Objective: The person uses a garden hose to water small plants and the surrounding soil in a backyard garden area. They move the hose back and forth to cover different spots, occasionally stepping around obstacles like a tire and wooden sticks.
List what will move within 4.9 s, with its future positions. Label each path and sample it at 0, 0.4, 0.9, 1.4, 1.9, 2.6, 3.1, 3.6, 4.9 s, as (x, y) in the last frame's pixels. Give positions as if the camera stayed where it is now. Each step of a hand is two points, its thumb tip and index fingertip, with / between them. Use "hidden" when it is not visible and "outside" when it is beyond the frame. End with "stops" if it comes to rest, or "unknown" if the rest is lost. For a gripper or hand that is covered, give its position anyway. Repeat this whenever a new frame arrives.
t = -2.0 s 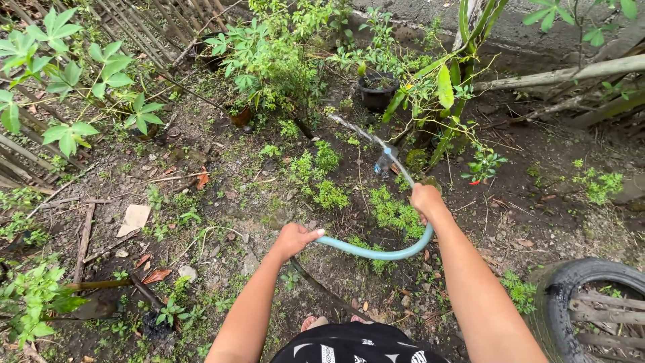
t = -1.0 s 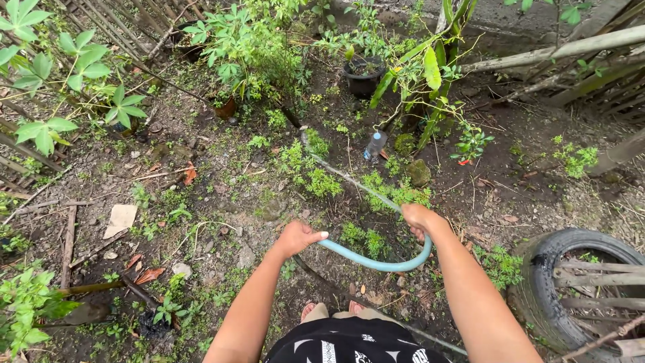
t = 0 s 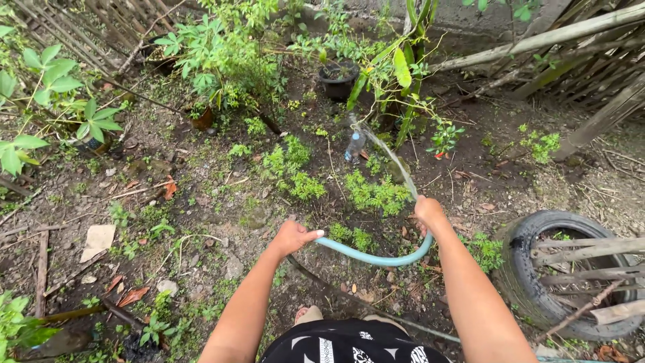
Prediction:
light blue garden hose: (381, 261) (401, 264) (426, 273) (441, 283) (463, 306) (453, 334) (431, 333) (423, 324) (421, 305)
left hand: (319, 236)/(301, 244) (339, 234)/(322, 241) (367, 236)/(349, 240) (383, 244)/(363, 249) (408, 262)/(383, 264) (398, 290)/(373, 290) (373, 299)/(354, 305) (364, 299)/(342, 305) (364, 286)/(342, 291)
right hand: (422, 198)/(415, 221) (435, 209)/(433, 231) (458, 211)/(454, 234) (487, 234)/(479, 251) (536, 268)/(515, 276) (485, 275)/(481, 291) (452, 265)/(452, 294) (426, 246)/(431, 261) (419, 220)/(423, 228)

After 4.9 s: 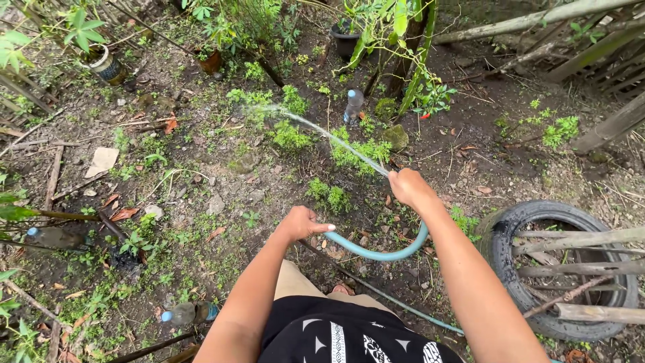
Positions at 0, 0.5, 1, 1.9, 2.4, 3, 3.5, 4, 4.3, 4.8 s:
light blue garden hose: (379, 256) (370, 240) (372, 239) (399, 307) (388, 329) (393, 339) (409, 342) (461, 355) (494, 359) outside
left hand: (330, 230)/(309, 232) (319, 220)/(299, 224) (317, 217)/(298, 222) (362, 248)/(336, 239) (360, 259)/(335, 246) (365, 265)/(342, 253) (380, 269)/(356, 258) (431, 291)/(402, 280) (466, 307)/(430, 299) (535, 313)/(497, 307)
right hand: (393, 173)/(399, 185) (392, 152)/(392, 169) (413, 156)/(403, 172) (454, 283)/(446, 300) (460, 323)/(446, 331) (468, 336)/(456, 342) (485, 328)/(470, 339) (516, 316)/(504, 336) (555, 296)/(550, 311) outside/(644, 302)

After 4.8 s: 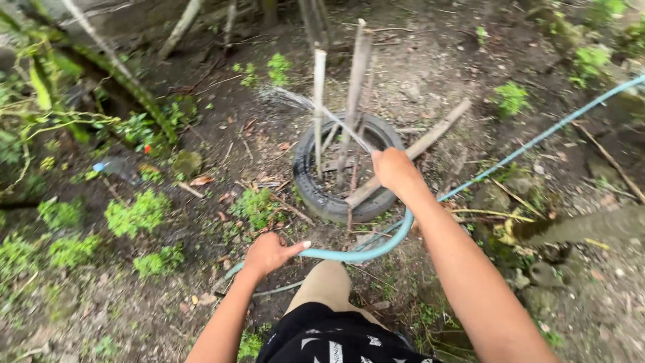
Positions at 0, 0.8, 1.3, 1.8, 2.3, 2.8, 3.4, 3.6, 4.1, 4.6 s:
light blue garden hose: (363, 256) (451, 201) (468, 175) (487, 151) (504, 131) (521, 122) (509, 141) (509, 150) (489, 196) (461, 235)
left hand: (305, 246)/(283, 263) (399, 196)/(372, 210) (418, 165)/(384, 176) (437, 157)/(411, 177) (469, 149)/(438, 183) (487, 145)/(460, 181) (479, 168)/(462, 204) (476, 182)/(460, 217) (465, 238)/(454, 273) (449, 294)/(447, 328)
right hand: (372, 155)/(383, 168) (441, 106)/(452, 127) (474, 80)/(477, 100) (479, 69)/(479, 79) (482, 38)/(484, 57) (497, 20)/(496, 49) (476, 56)/(478, 77) (473, 76)/(480, 92) (440, 141)/(447, 145) (400, 181)/(405, 179)

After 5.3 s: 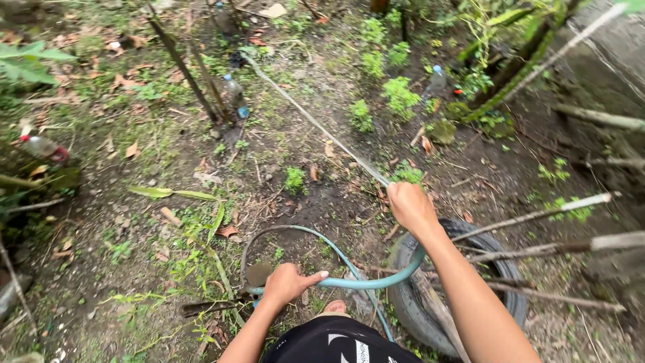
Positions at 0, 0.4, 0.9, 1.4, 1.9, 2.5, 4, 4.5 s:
light blue garden hose: (377, 284) (368, 273) (364, 261) (361, 258) (362, 256) (343, 247) (319, 237) (353, 263)
left hand: (328, 274)/(294, 283) (323, 268)/(288, 280) (316, 260)/(285, 278) (312, 260)/(285, 279) (316, 258)/(284, 277) (302, 254)/(279, 281) (280, 251)/(265, 277) (298, 257)/(265, 275)
right hand: (397, 193)/(402, 201) (369, 181)/(378, 196) (359, 165)/(366, 187) (356, 162)/(362, 181) (349, 173)/(358, 181) (309, 168)/(323, 177) (302, 146)/(312, 164) (384, 167)/(387, 175)

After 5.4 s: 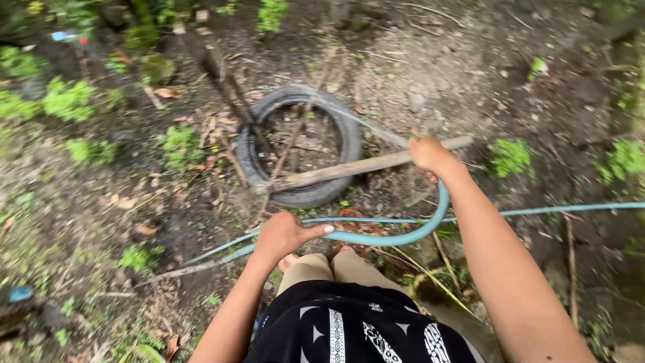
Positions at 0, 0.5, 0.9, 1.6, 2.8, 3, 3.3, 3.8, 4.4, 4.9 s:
light blue garden hose: (395, 240) (447, 237) (494, 198) (595, 133) (643, 104) (644, 116) (634, 116) outside outside outside
left hand: (328, 232)/(297, 245) (384, 220)/(348, 226) (439, 162)/(404, 168) (553, 100)/(518, 107) (601, 87)/(578, 97) (599, 86)/(573, 96) (603, 75)/(567, 91) (598, 99)/(572, 108) (601, 126)/(571, 129) (630, 116)/(589, 120)
right hand: (413, 141)/(419, 167) (481, 140)/(486, 165) (547, 117)/(545, 144) (630, 57)/(627, 86) outside outside (640, 61)/(633, 88) outside (632, 31)/(634, 55) outside

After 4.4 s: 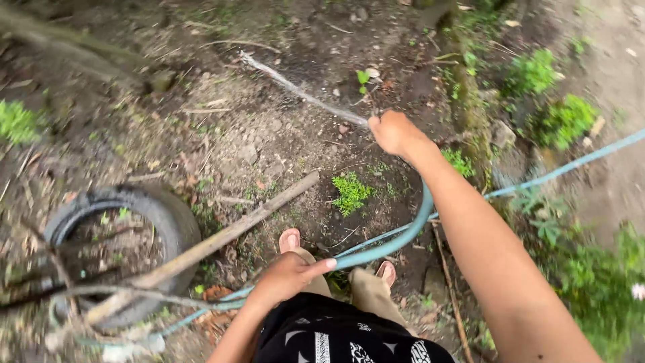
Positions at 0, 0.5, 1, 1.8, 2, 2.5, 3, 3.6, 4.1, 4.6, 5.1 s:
light blue garden hose: (395, 244) (424, 232) (398, 219) (199, 265) (238, 275) (359, 232) (415, 226) (427, 221) (430, 217) (450, 233) (470, 239)
left hand: (335, 264)/(303, 278) (353, 257)/(308, 276) (265, 245)/(264, 239) outside outside (262, 315)/(252, 324) (290, 245)/(260, 271) (324, 202)/(286, 220) (327, 187)/(287, 197) (341, 185)/(304, 185) (371, 201)/(331, 193)
right hand: (370, 118)/(382, 140) (417, 103)/(424, 122) (420, 95)/(432, 112) (295, 140)/(299, 145) (277, 143)/(287, 151) (343, 97)/(369, 98) (469, 60)/(480, 73) (483, 88)/(495, 118) (489, 88)/(495, 114) (488, 107)/(493, 131) (513, 111)/(514, 135)

